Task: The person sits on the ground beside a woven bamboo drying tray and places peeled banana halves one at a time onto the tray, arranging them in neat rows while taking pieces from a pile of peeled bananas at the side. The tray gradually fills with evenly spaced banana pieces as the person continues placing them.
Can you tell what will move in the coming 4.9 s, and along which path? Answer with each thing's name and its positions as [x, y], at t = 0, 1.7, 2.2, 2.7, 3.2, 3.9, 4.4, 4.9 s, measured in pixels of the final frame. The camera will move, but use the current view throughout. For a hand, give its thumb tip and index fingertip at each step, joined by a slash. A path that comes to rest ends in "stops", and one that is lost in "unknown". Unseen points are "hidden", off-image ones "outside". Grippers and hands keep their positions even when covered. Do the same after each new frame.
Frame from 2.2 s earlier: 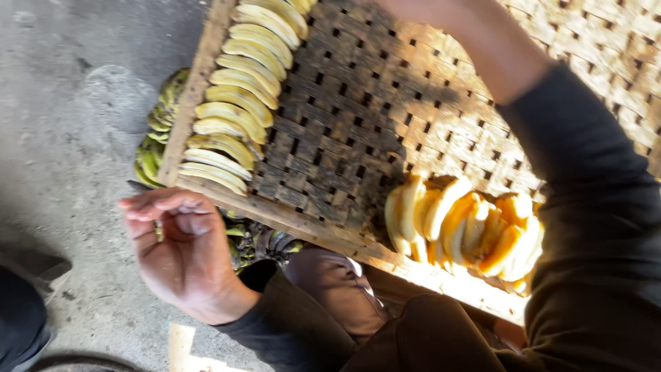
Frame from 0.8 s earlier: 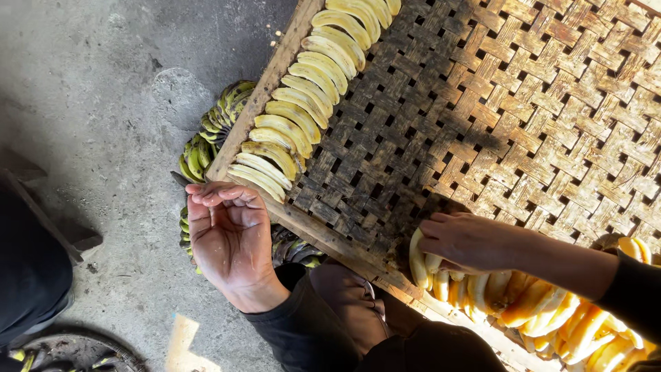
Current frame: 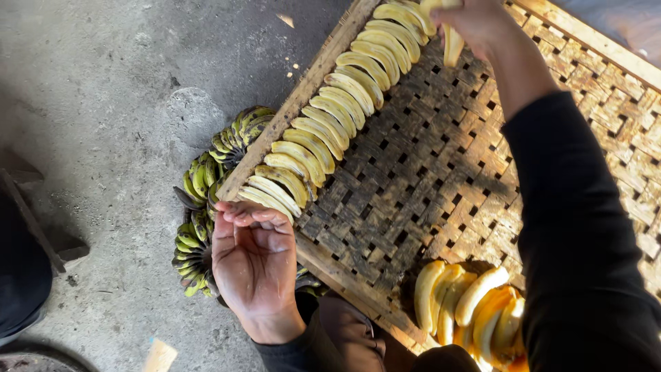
peeled banana piece: [451, 37] [431, 14] hidden hidden hidden outside stops
peeled banana half: [424, 293] [424, 293] [424, 293] [424, 293] [424, 293] [424, 293] [424, 293] [431, 316]
left hand: [219, 210]/[218, 208] [230, 205]/[230, 201] [233, 202]/[233, 198] [227, 201]/[227, 204] [246, 192]/[250, 203] [222, 173]/[236, 175] [208, 171]/[229, 176] [214, 182]/[235, 180]
right hand: [425, 19]/[426, 10] outside/[442, 3] unknown

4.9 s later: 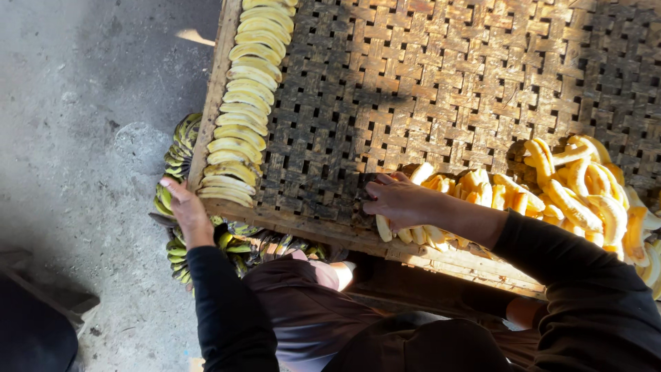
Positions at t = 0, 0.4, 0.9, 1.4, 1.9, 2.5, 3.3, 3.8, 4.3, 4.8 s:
peeled banana half: [383, 223] [379, 211] [369, 186] [308, 115] [299, 103] outside outside stops
peeled banana half: hidden [386, 217] [375, 193] [306, 125] [313, 127] [299, 140] [262, 125] [291, 79] outside outside
left hand: [159, 178]/[185, 177] [143, 173]/[151, 165] [288, 130]/[296, 121] [254, 127]/[314, 89] [253, 125]/[291, 99] [257, 116]/[267, 117] [218, 116]/[217, 95] [265, 97]/[269, 87] [269, 107]/[278, 99] [265, 106]/[276, 101]
right hand: [394, 236]/[371, 215] [393, 218]/[374, 203] [376, 197]/[367, 183] [319, 111]/[316, 101] [301, 98]/[298, 98] outside [283, 117]/[280, 125] [291, 73]/[285, 67] outside outside

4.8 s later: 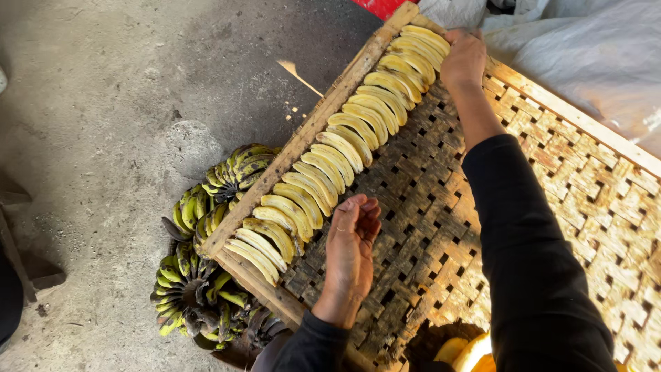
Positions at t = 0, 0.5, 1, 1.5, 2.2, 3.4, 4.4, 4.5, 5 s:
sliced peeled banana: [437, 371] [437, 371] outside [375, 340] [292, 284] [311, 329] stops
sliced peeled banana: hidden hidden hidden outside outside outside outside outside [322, 289]
left hand: [349, 205]/[363, 203] [250, 205]/[260, 191] [199, 275]/[204, 275] [171, 270]/[172, 270] [159, 272]/[161, 273] [273, 309]/[265, 304] [431, 367]/[415, 345] [411, 347]/[402, 323] [323, 286]/[320, 261]
right hand: [457, 40]/[451, 24] [510, 290]/[495, 265] outside/[457, 349] [382, 370]/[380, 345] [288, 300]/[299, 276] [354, 343]/[355, 329] outside/[425, 336] [413, 368]/[404, 326] [328, 297]/[339, 276]

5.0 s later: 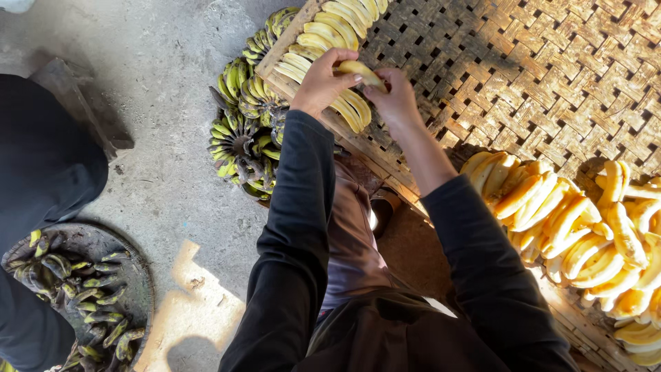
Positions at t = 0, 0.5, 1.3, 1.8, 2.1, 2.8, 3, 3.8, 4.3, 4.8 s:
sliced peeled banana: [360, 72] [347, 81] [378, 69] [372, 85] stops
peeled banana piece: hidden hidden hidden hidden [465, 182] [465, 182] [465, 182] [464, 188] [465, 192] [467, 229]
left hand: [361, 75]/[359, 54] [342, 74]/[344, 59] [351, 79]/[352, 72] [358, 77]/[358, 72] [423, 125]/[420, 116] [461, 155]/[458, 147] [456, 163]/[453, 153] [479, 167]/[483, 158] [484, 169]/[490, 160] [493, 223]/[499, 180]
right hand: [364, 88]/[373, 75] [342, 92]/[359, 73] [378, 74]/[384, 68] [388, 102]/[392, 92] [510, 180]/[505, 156] [469, 154]/[472, 144] [474, 158]/[475, 148] [506, 162]/[507, 153] [516, 227]/[507, 198] [510, 205]/[517, 188]

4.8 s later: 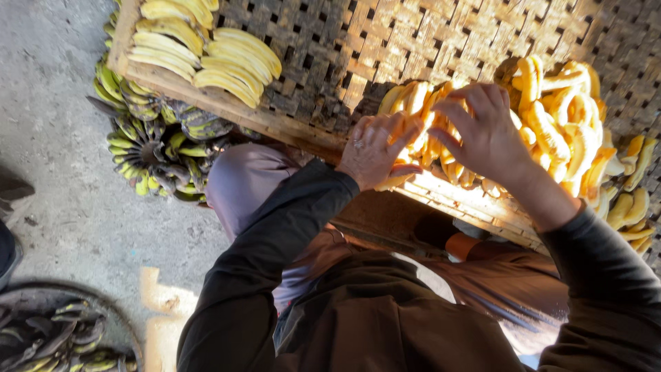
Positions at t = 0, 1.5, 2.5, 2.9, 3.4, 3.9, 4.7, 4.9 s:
peeled banana piece: [395, 179] [465, 196] hidden hidden hidden hidden hidden hidden
thin peeled banana slice: hidden hidden [435, 130] [419, 149] [649, 95] [652, 111] [659, 142] [659, 142]
sliced peeled banana: hidden hidden hidden hidden [410, 119] [410, 119] [403, 140] [394, 130]
left hand: [418, 165]/[413, 117] [417, 184]/[424, 184] [408, 81]/[398, 79] [408, 88]/[402, 85] [406, 91]/[402, 86] [396, 89]/[394, 86] [406, 126]/[394, 110] [410, 162]/[397, 113]
right hand: [428, 141]/[431, 122] [492, 203]/[484, 193] [430, 152]/[431, 110] [425, 161]/[420, 146] [634, 109]/[635, 96] [596, 101]/[619, 81] [402, 125]/[407, 110] [405, 123]/[409, 109]

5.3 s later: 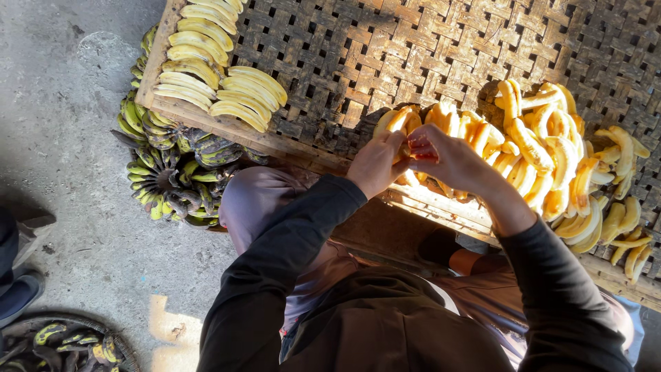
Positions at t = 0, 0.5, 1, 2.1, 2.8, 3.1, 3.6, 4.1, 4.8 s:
sliced peeled banana: [404, 155] [378, 142] [259, 35] [241, 29] [251, 48] stops
peeled banana piece: hidden hidden hidden hidden [382, 149] [382, 149] [381, 147] [284, 45] [244, 29]
left hand: [410, 166]/[403, 142] [379, 141]/[376, 123] [204, 33]/[237, 39] [211, 41]/[224, 59] [232, 41]/[238, 61] [266, 46]/[269, 52] [271, 48]/[273, 46] [196, 28]/[214, 26] [190, 16]/[209, 15]
right hand: [409, 165]/[412, 142] [380, 148]/[372, 128] [257, 50]/[262, 30] [238, 39]/[246, 25] [296, 62]/[290, 45] [400, 141]/[382, 115] [386, 146]/[380, 134] [293, 40]/[294, 25] [272, 52]/[281, 34]

